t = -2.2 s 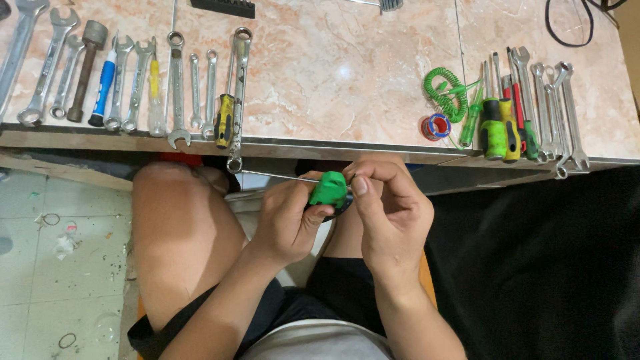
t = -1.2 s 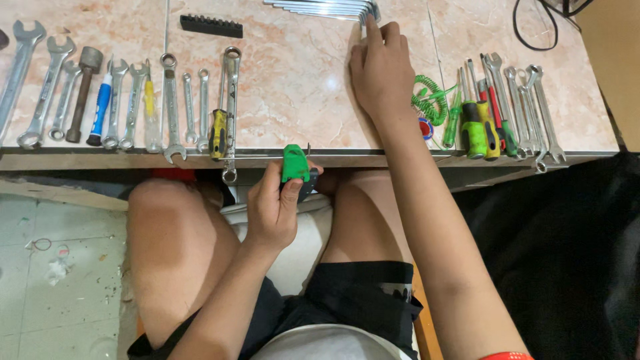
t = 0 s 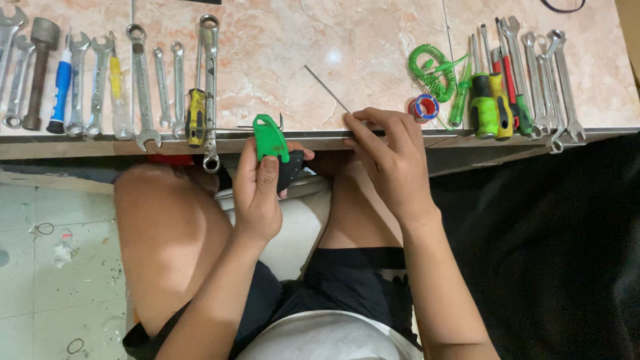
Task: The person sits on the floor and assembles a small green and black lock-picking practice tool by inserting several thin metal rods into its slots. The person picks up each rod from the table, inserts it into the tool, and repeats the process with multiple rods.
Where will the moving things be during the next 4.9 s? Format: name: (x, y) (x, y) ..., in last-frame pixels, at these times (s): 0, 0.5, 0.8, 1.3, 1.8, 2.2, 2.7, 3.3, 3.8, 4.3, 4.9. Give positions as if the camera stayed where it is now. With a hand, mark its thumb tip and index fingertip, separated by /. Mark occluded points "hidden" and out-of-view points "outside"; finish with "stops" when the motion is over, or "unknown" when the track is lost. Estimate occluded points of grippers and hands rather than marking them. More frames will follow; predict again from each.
green and black hex key holder: (275, 147) (280, 149) (282, 153) (286, 156) (290, 157) (287, 157) (282, 157) stops
thinnest metal hex key: (248, 129) (253, 131) (251, 135) (255, 139) (259, 141) (256, 142) (253, 143) (257, 148) (251, 149) stops
thin metal hex key: (335, 97) (348, 132) (346, 147) (348, 147) (350, 148) (349, 145) (345, 147) (347, 148) (344, 149) (340, 149) (336, 148)
left hand: (268, 153)/(287, 145) (274, 157)/(291, 150) (277, 162)/(294, 150) (281, 165)/(297, 151) (288, 169)/(299, 153) (285, 168)/(296, 153) (281, 167)/(290, 151) (286, 171)/(291, 152) (285, 171)/(291, 151) (278, 171)/(286, 151) (281, 172)/(291, 155)
right hand: (351, 142)/(347, 116) (383, 138)/(393, 128) (393, 145)/(405, 134) (395, 141)/(407, 131) (395, 142)/(406, 132) (398, 145)/(406, 136) (393, 150)/(401, 137) (393, 149)/(401, 138) (390, 151)/(398, 143) (386, 152)/(393, 144) (379, 149)/(384, 143)

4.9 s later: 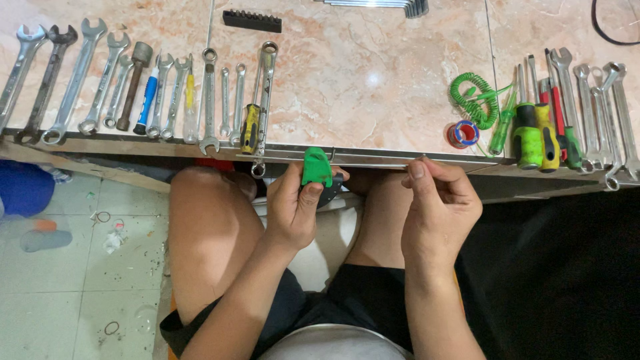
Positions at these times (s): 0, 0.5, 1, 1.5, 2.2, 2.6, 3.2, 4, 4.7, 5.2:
thin metal hex key: (373, 165) (372, 164) (368, 163) (370, 162) (372, 160) (370, 162) (365, 164) (362, 165) (362, 167) (355, 170)
left hand: (320, 183)/(330, 169) (319, 183)/(328, 169) (317, 183)/(329, 170) (320, 182)/(330, 169) (324, 181)/(332, 168) (325, 181)/(333, 168) (322, 183)/(331, 169) (324, 185)/(332, 170) (326, 185)/(332, 170) (331, 188)/(338, 173)
right hand: (416, 168)/(422, 163) (417, 166)/(422, 161) (412, 165)/(418, 160) (414, 164)/(421, 159) (419, 164)/(419, 157) (417, 166)/(420, 160) (410, 168)/(414, 163) (407, 169)/(411, 163) (411, 170)/(413, 167) (407, 176)/(406, 172)

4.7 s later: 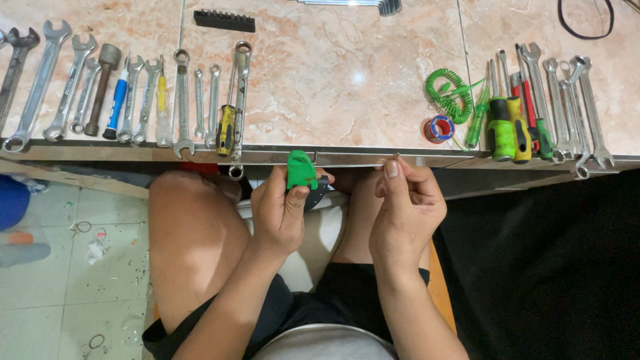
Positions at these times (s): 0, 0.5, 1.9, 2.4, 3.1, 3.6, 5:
green and black hex key holder: (304, 175) (309, 178) stops
thin metal hex key: (343, 166) (335, 169) (334, 172) (329, 172) (330, 174) (326, 175) (311, 174)
left hand: (305, 186)/(313, 170) (311, 188)/(319, 172) (316, 190)/(322, 174) (315, 191)/(322, 176) (316, 191)/(321, 176) (319, 191)/(322, 181) (312, 194)/(316, 178)
right hand: (391, 168)/(393, 164) (386, 173)/(386, 169) (385, 174)/(385, 172) (384, 176)/(383, 168) (384, 175)/(381, 169) (377, 175)/(374, 169) (369, 179)/(368, 171)

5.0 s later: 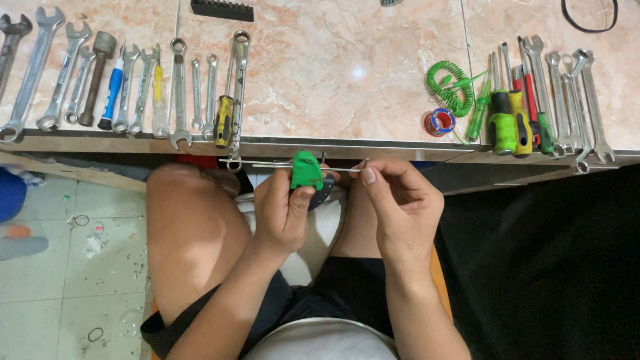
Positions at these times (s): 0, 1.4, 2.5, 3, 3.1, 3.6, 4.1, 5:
green and black hex key holder: (309, 176) (319, 182) (321, 184) (322, 186) (323, 186) (323, 186) (321, 182) (315, 178)
thinnest metal hex key: (272, 163) (286, 171) (288, 172) (288, 174) (288, 174) (287, 174) (288, 169) (282, 165)
thin metal hex key: (309, 168) (299, 175) (292, 175) (290, 176) (290, 176) (288, 176) (285, 172) (277, 169)
left hand: (310, 188)/(314, 172) (325, 195)/(321, 178) (328, 197)/(322, 178) (331, 198)/(323, 180) (330, 198)/(324, 180) (329, 198)/(322, 177) (327, 192)/(318, 177) (321, 189)/(320, 175)
right hand: (367, 173)/(367, 165) (359, 177)/(359, 170) (350, 178)/(351, 173) (348, 179)/(351, 175) (347, 178)/(351, 174) (348, 178)/(350, 172) (350, 176)/(350, 161) (367, 134)/(361, 124)

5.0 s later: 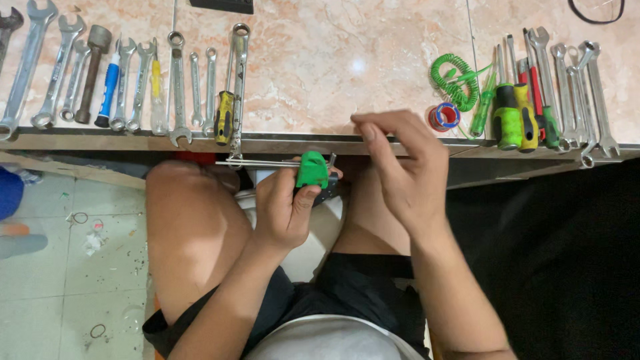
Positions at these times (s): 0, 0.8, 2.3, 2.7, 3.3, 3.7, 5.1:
green and black hex key holder: (314, 175) (300, 154) (296, 198) (305, 215) (309, 221) (308, 221) (293, 205)
thinnest metal hex key: (280, 162) (269, 134) (265, 172) (270, 191) (271, 209) (271, 207) (259, 187)
thin metal hex key: (275, 166) (267, 137) (264, 176) (268, 194) (270, 212) (270, 211) (257, 190)
thicker metal hex key: hidden hidden (353, 110) (393, 160) (382, 222) (378, 219) (357, 210)
left hand: (320, 186)/(319, 171) (289, 160)/(311, 151) (281, 195)/(306, 194) (291, 218)/(316, 209) (304, 228)/(325, 211) (302, 225)/(323, 214) (296, 222)/(297, 200)
right hand: (367, 130)/(361, 119) (383, 16)/(380, 3) (352, 154)/(352, 145) (437, 164)/(447, 162) (439, 221)/(446, 226) (434, 216)/(440, 222) (404, 215)/(423, 215)

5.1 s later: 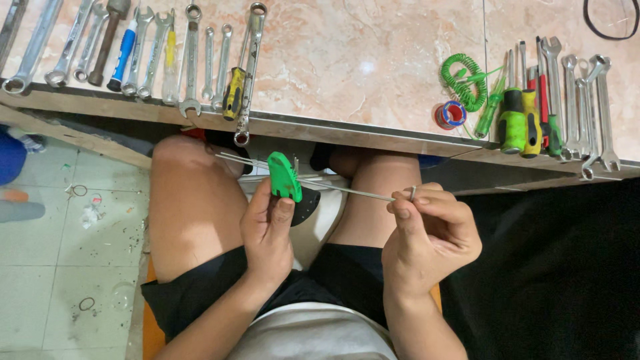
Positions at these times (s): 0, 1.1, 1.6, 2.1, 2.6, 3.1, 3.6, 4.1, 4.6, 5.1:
green and black hex key holder: (289, 184) (285, 188) (286, 188) (284, 188) (286, 190) (286, 185) (288, 188) (292, 190) (297, 191) (300, 193)
thicker metal hex key: (352, 191) (349, 195) (347, 198) (343, 201) (339, 197) (332, 188) (326, 192) (322, 192) stops
left hand: (290, 201)/(293, 180) (288, 206)/(283, 177) (288, 208)/(283, 176) (287, 209)/(279, 176) (291, 209)/(285, 180) (292, 203)/(288, 182) (296, 208)/(290, 185) (300, 210)/(293, 189) (306, 212)/(300, 194) (307, 211)/(302, 196)
right hand: (398, 200)/(417, 202) (401, 206)/(412, 210) (395, 209)/(407, 215) (391, 211)/(402, 217) (387, 211)/(399, 213) (389, 209)/(398, 198) (384, 207)/(396, 201) (383, 207)/(394, 201) (373, 208)/(384, 202) (370, 210)/(382, 203)

